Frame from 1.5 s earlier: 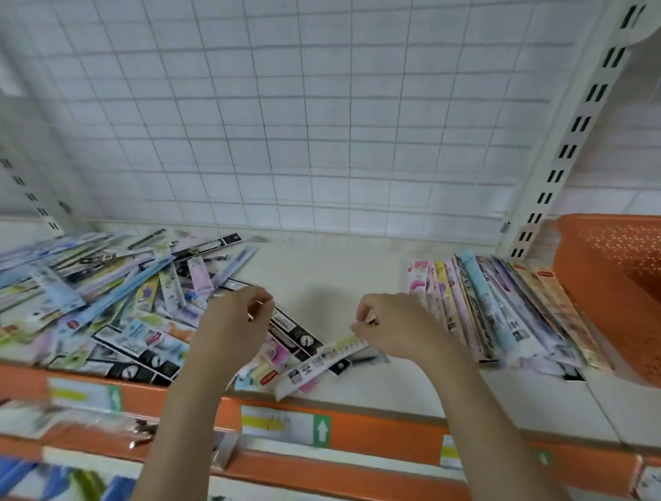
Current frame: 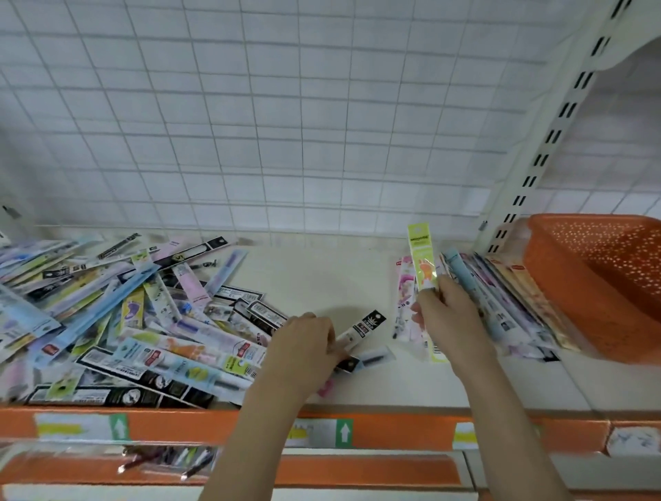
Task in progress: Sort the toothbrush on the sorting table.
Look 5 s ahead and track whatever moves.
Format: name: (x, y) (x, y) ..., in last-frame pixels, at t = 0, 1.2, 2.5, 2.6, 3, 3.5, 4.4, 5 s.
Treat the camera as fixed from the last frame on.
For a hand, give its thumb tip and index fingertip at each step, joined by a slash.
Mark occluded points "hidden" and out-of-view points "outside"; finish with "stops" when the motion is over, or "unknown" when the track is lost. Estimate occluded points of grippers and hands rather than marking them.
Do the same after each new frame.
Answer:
bunch of green and black packets: (427, 279) (296, 297) (302, 280) (302, 281) (292, 288) (289, 285) (278, 282) (288, 285)
bunch of white and blue packets: (351, 337) (163, 291) (151, 326) (152, 330) (154, 344) (134, 321) (93, 270) (160, 329)
left hand: (350, 338)/(331, 329) (168, 280)/(160, 283) (153, 322)/(131, 332) (181, 331)/(148, 341) (185, 345)/(154, 365) (140, 350)/(86, 317) (92, 291)/(85, 325) (170, 367)/(165, 353)
right hand: (423, 293)/(419, 303) (289, 313)/(295, 321) (301, 297)/(308, 257) (300, 299)/(303, 266) (291, 303)/(294, 274) (276, 297)/(298, 318) (291, 294)/(290, 307) (281, 298)/(297, 276)

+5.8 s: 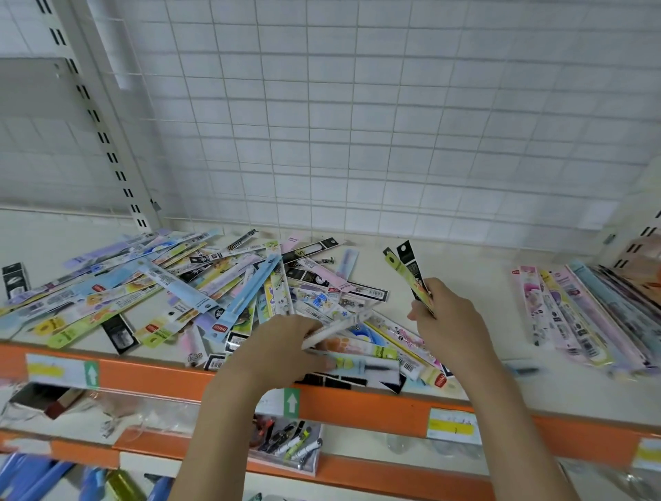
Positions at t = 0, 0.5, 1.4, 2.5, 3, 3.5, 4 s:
bunch of green and black packets: (415, 281) (409, 279) (301, 312) (364, 246) (332, 234) (289, 235) (290, 235)
bunch of white and blue packets: (333, 331) (307, 294) (210, 248) (253, 269) (219, 231) (175, 231) (173, 235)
left hand: (337, 358)/(320, 356) (309, 303)/(306, 310) (206, 268)/(216, 279) (256, 291)/(233, 299) (213, 251)/(217, 276) (207, 253)/(187, 245) (184, 257)/(193, 267)
right hand: (417, 300)/(414, 295) (412, 298)/(408, 289) (290, 329)/(306, 331) (359, 257)/(369, 273) (323, 236)/(325, 255) (284, 256)/(297, 266) (285, 253)/(294, 263)

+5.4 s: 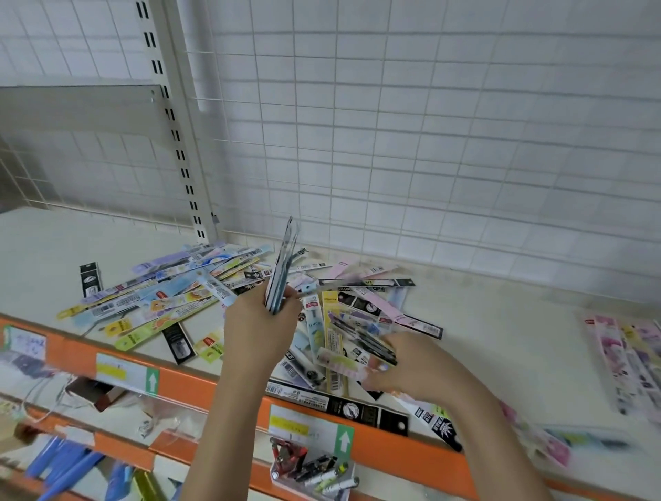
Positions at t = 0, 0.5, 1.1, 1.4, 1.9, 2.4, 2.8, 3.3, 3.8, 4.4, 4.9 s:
bunch of green and black packets: (364, 341) (424, 304) (425, 295) (437, 290) (426, 297) (404, 321) (393, 323) (382, 333) (424, 298) (417, 294) (453, 290)
bunch of white and blue packets: (282, 267) (268, 268) (287, 270) (330, 297) (309, 275) (281, 271) (287, 275) (275, 284) (292, 279) (289, 275) (321, 285)
left hand: (291, 295)/(298, 301) (307, 278)/(292, 314) (298, 291)/(294, 310) (350, 316)/(314, 335) (317, 296)/(311, 313) (291, 274)/(297, 293) (301, 277)/(298, 308) (298, 299)/(291, 310) (311, 297)/(302, 310) (305, 293)/(296, 305) (334, 308)/(321, 320)
right hand: (359, 383)/(370, 369) (413, 321)/(420, 336) (422, 318)/(433, 287) (419, 309)/(438, 313) (423, 312)/(434, 330) (400, 344)/(428, 355) (373, 350)/(408, 351) (381, 362)/(396, 361) (417, 319)/(416, 324) (416, 322)/(424, 300) (447, 301)/(465, 329)

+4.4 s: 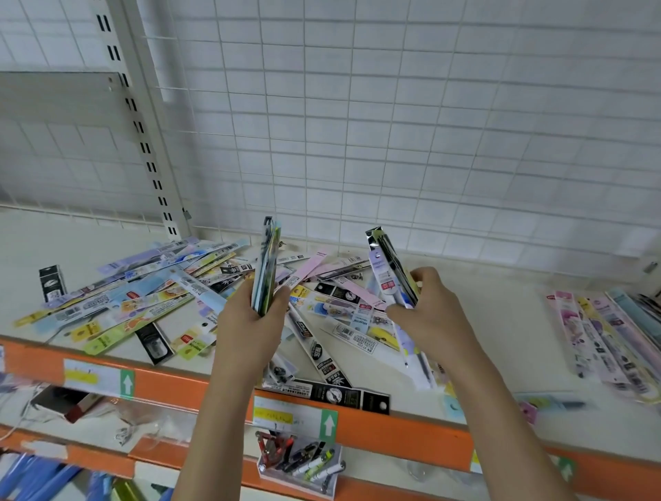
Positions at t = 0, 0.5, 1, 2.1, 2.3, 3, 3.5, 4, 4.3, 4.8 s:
bunch of green and black packets: (393, 279) (427, 273) (494, 282) (434, 306) (437, 306) (424, 317) (453, 306) (495, 292) (596, 312) (520, 363)
bunch of white and blue packets: (266, 267) (299, 275) (398, 321) (309, 264) (302, 263) (293, 265) (307, 277) (318, 278) (355, 277) (389, 284)
light blue packet with red label: (532, 403) (532, 403) (532, 403) (532, 403) (532, 403) (532, 403) (532, 403) (532, 403) (532, 403) (504, 407)
left hand: (284, 284)/(275, 296) (314, 297)/(301, 310) (395, 347)/(390, 339) (318, 287)/(301, 310) (311, 288)/(295, 312) (314, 283)/(309, 311) (324, 295)/(324, 316) (337, 301)/(332, 312) (365, 295)/(360, 284) (401, 303)/(403, 303)
right hand: (393, 306)/(401, 284) (422, 284)/(439, 309) (470, 300)/(493, 318) (433, 333)/(439, 344) (436, 334)/(445, 345) (436, 343)/(431, 342) (446, 319)/(459, 342) (482, 317)/(508, 277) (560, 337)/(569, 345) (520, 404)/(536, 391)

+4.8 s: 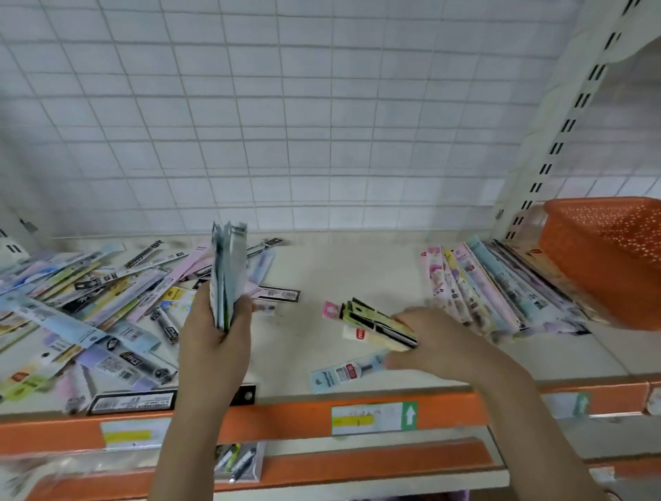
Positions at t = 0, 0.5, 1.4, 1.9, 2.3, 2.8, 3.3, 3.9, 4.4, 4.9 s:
bunch of green and black packets: (377, 324) (346, 276) (224, 223) (219, 233) (233, 231) (248, 233) (317, 199) (403, 216) (476, 195) (522, 268)
bunch of white and blue packets: (227, 276) (130, 320) (14, 258) (50, 249) (105, 268) (189, 254) (152, 205) (301, 250) (333, 240) (451, 278)
left hand: (243, 293)/(246, 293) (175, 336)/(177, 341) (45, 271)/(51, 281) (55, 260)/(54, 276) (94, 283)/(73, 299) (175, 278)/(158, 279) (148, 238)/(128, 243) (326, 253)/(317, 261) (354, 261)/(357, 279) (471, 280)/(464, 293)
right hand: (376, 362)/(391, 347) (350, 293)/(352, 283) (240, 253)/(243, 252) (227, 255)/(234, 257) (236, 258)/(250, 244) (255, 262)/(260, 262) (310, 214)/(325, 220) (379, 242)/(388, 242) (460, 225)/(486, 232) (502, 274)/(514, 271)

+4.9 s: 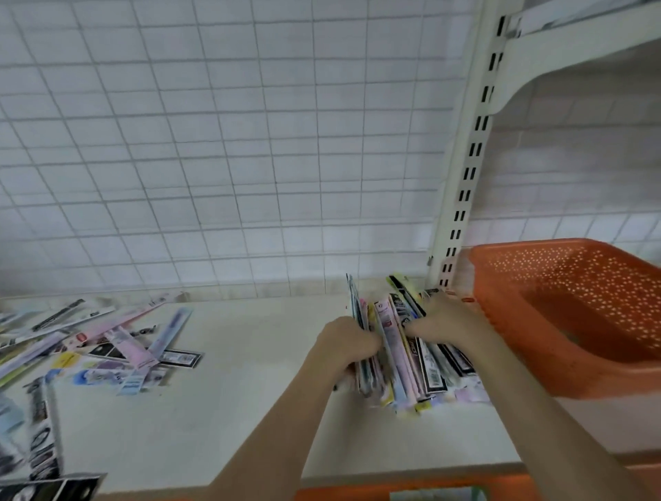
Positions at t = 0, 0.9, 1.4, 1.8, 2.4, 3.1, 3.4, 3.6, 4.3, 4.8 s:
bunch of green and black packets: (426, 325) (410, 341) (376, 323) stops
bunch of white and blue packets: (362, 336) (359, 350) stops
long pink packet: (122, 319) (122, 319) (122, 319) (122, 319) (122, 319) (161, 297) (165, 307) (123, 324) (154, 326) (84, 302)
pale pink packet: (130, 347) (130, 347) (130, 347) (130, 347) (122, 334) (180, 382) (201, 372) (205, 367) (188, 314) (181, 316)
left hand: (377, 338)/(370, 353) (300, 322)/(292, 315) (203, 332)/(209, 332) outside/(7, 362) outside (163, 294)/(153, 310) (165, 311)/(151, 317) (134, 307)/(115, 306) (133, 332)/(128, 326) (51, 316)/(54, 319)
right hand: (412, 330)/(422, 328) (407, 313)/(404, 321) (299, 311)/(299, 316) (165, 339)/(168, 347) (134, 332)/(146, 335) (199, 340)/(203, 340) (208, 329)/(218, 343) (209, 333)/(215, 337) (191, 328)/(203, 308) (183, 328)/(189, 326)

